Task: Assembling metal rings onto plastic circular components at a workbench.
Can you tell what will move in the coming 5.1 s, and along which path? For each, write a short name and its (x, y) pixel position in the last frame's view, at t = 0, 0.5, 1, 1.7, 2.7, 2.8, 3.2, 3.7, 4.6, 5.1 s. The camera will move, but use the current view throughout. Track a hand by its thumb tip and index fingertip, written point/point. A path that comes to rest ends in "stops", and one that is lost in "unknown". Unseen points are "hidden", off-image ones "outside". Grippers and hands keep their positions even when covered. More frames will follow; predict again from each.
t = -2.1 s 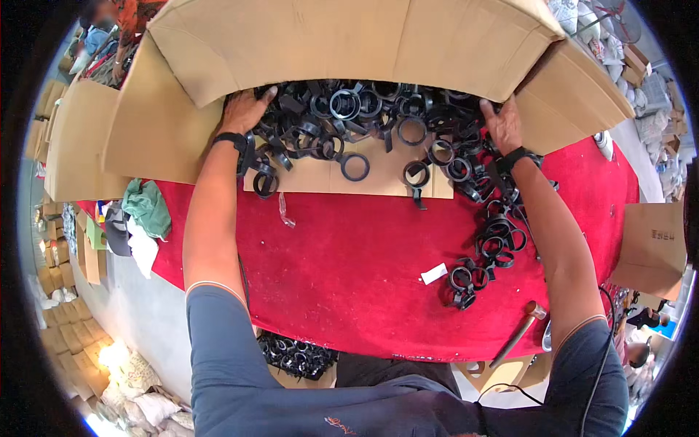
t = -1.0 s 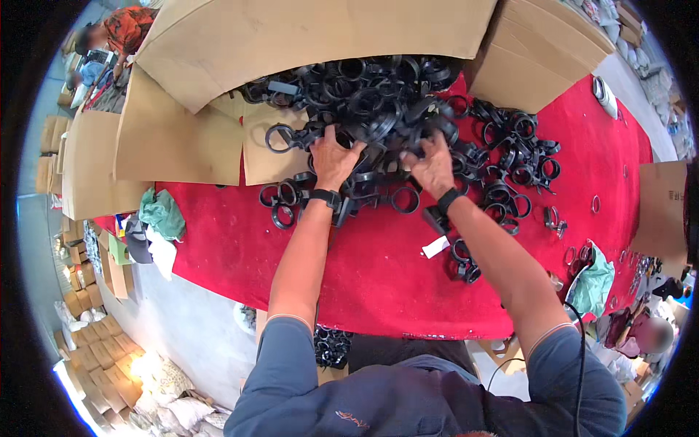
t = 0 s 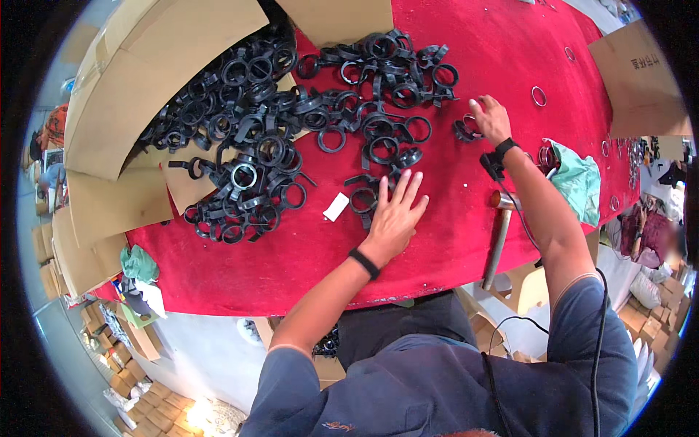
black plastic ring with tab: (467, 130) (467, 130) (467, 130) (461, 170) (459, 229) (461, 232) (458, 256) (351, 244) (361, 241) (361, 241)
heap of black plastic rings: (246, 137) (264, 131) (244, 134) stops
white paper tag: (336, 206) (307, 208) (281, 209) (292, 209) hidden hidden hidden hidden hidden hidden
left hand: (412, 229)/(426, 199) (338, 197)/(346, 178) (267, 208)/(271, 194) (333, 210)/(337, 198) (383, 245)/(369, 226) (399, 245)/(380, 223) (427, 252)/(420, 233) (338, 245)/(328, 240) (391, 253)/(380, 253) (496, 249)/(484, 230)
right hand: (468, 100)/(477, 97) (414, 70)/(420, 60) (341, 137)/(344, 120) (429, 168)/(429, 156) (464, 221)/(455, 193) (467, 226)/(457, 197) (462, 240)/(451, 215) (466, 256)/(475, 247) (498, 253)/(500, 244) (530, 247)/(524, 249)

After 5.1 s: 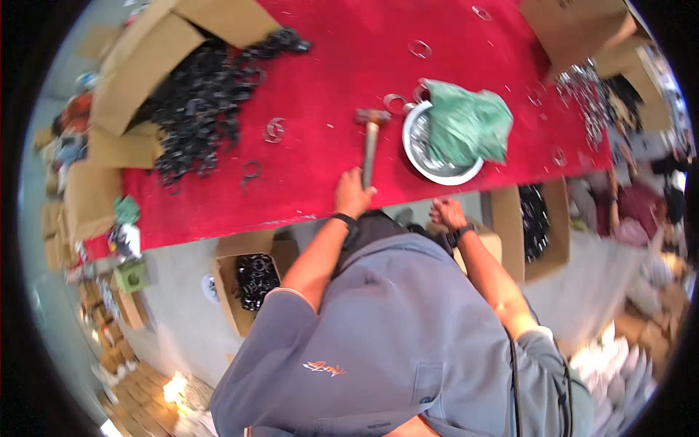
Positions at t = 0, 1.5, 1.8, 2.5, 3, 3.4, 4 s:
bunch of metal rings: hidden (573, 49) (573, 49) (563, 43) (551, 48) (546, 55) (558, 78)
left hand: (374, 189)/(359, 170) (495, 117)/(495, 85) (496, 131)/(494, 90) (499, 139)/(489, 100) stops
right hand: (434, 199)/(432, 203) (559, 112)/(559, 114) (567, 62)/(573, 56) (547, 20)/(547, 15) (547, 32)/(543, 32) (548, 43)/(547, 44) (564, 65)/(558, 58)

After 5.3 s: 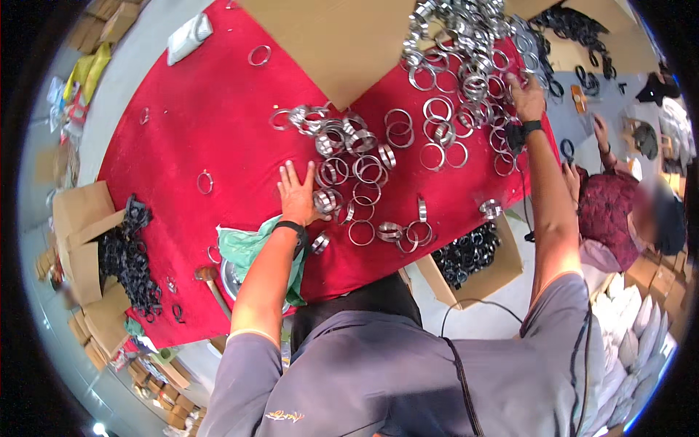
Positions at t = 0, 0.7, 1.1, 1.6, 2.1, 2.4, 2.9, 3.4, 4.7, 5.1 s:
bunch of metal rings: (347, 142) (347, 142) (347, 142) (347, 142) (340, 137) (298, 137) (245, 164) (189, 242) (175, 269) (175, 269)
bunch of metal rings: hidden hidden hidden hidden hidden hidden (283, 108) (283, 108) (283, 108) (268, 121)
green plastic bag: (257, 253) (257, 253) (257, 253) (257, 253) (257, 253) (257, 253) (285, 251) (275, 267) stops
left hand: (326, 218)/(310, 160) (310, 215)/(301, 164) (340, 220)/(314, 179) (328, 202)/(287, 157) (340, 188)/(300, 142) (316, 182)/(290, 148) (245, 187)/(231, 163) (183, 257)/(172, 242) (295, 138)/(274, 99) (292, 128)/(288, 89)
right hand: (508, 73)/(524, 70) (440, 199)/(465, 189) (369, 225)/(386, 189) (454, 94)/(478, 83) (367, 135)/(381, 109) (316, 162)/(315, 132) (251, 167)/(251, 152) (182, 256)/(175, 236) (446, 29)/(456, 9) (413, 37)/(423, 19)

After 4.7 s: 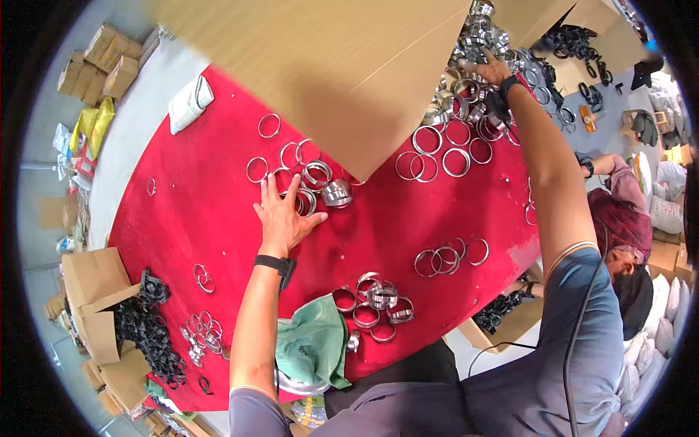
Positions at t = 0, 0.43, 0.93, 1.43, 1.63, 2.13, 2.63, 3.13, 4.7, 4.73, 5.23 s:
bunch of metal rings: (308, 186) (291, 201) (294, 220) (244, 275) (214, 300) (206, 335) (202, 346) stops
small handful of metal rings: (374, 303) (374, 303) (374, 303) (374, 303) (371, 301) (365, 298) (359, 294) (378, 290) (301, 245) (294, 246) (204, 324)
green plastic bag: (312, 343) (312, 343) (312, 343) (310, 342) (298, 346) stops
left hand: (322, 217)/(295, 175) (317, 207)/(308, 163) (317, 223)/(320, 212) (260, 275)/(260, 267) (233, 295)/(230, 288) (207, 336)/(197, 322) (232, 341)/(215, 325) (381, 343)/(387, 319) (247, 288)/(240, 265) (240, 292)/(232, 270) (215, 339)/(193, 322)
right hand: (459, 79)/(463, 54) (427, 92)/(433, 70) (433, 163)/(430, 142) (333, 234)/(328, 208) (274, 254)/(265, 231) (203, 331)/(185, 317) (312, 308)/(314, 292) (395, 334)/(408, 321) (285, 246)/(278, 225) (279, 247)/(272, 227) (212, 316)/(217, 303)

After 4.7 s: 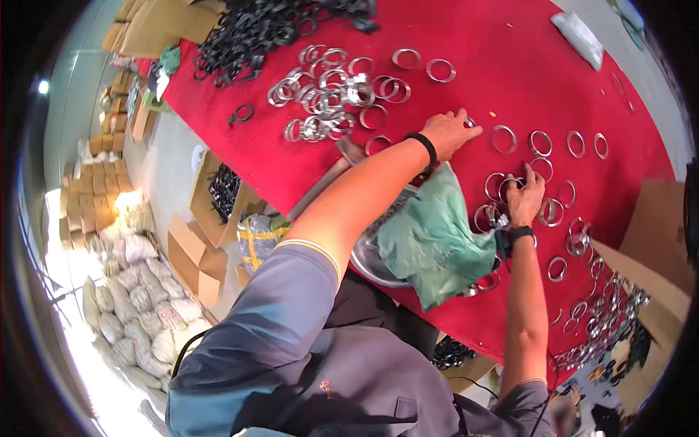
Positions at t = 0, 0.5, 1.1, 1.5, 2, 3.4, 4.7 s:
black plastic ring with tab: (244, 113) (244, 113) (244, 113) (244, 113) (244, 113) (254, 137) hidden
shiny metal ring: hidden hidden hidden hidden hidden (287, 133) (262, 166)
small handful of metal rings: (516, 191) (375, 98) (363, 97) hidden hidden hidden hidden
green stool with taped cushion: (260, 238) (260, 238) (260, 238) (260, 238) (245, 247) hidden hidden
left hand: (452, 143)/(477, 129) (364, 119)/(384, 86) (301, 299)/(297, 297) (295, 297)/(297, 294) (238, 221)/(238, 217) (258, 153)/(258, 137) (243, 147)/(232, 134)
right hand: (511, 177)/(526, 164) (396, 108)/(403, 106) (370, 151)/(369, 148) (300, 200)/(305, 217) (270, 182)/(272, 171) (283, 135)/(291, 115) (254, 169)/(266, 152)

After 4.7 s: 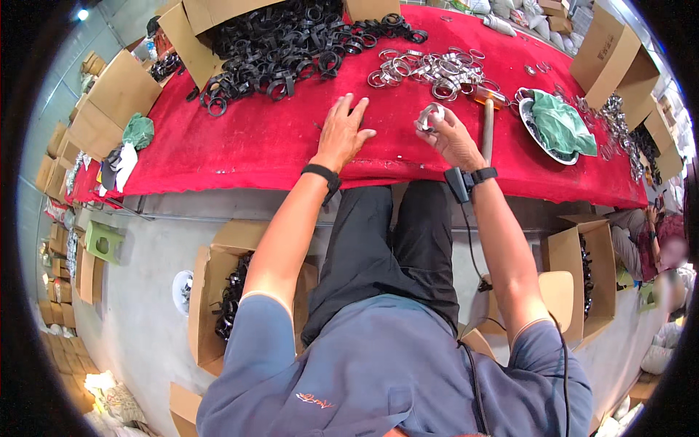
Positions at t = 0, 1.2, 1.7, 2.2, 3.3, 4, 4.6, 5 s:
black plastic ring with tab: hidden (363, 120) (346, 121) (357, 114) (371, 138) (379, 149) (387, 141) (382, 147)
shiny metal ring: (430, 119) (455, 143) (428, 141) (422, 137) (396, 144) (389, 147) (394, 142) (383, 153)
left hand: (369, 126)/(365, 97) (370, 131)/(362, 102) (354, 135)/(350, 107) (348, 122)/(356, 93) (376, 165)/(369, 112) (376, 178)/(382, 125) (394, 169)/(385, 116) (381, 162)/(378, 142)
right hand: (433, 114)/(427, 104) (476, 136)/(454, 124) (453, 129)/(426, 122) (457, 129)/(418, 109) (400, 158)/(400, 123) (384, 167)/(394, 126) (388, 174)/(403, 128) (416, 146)/(425, 117)

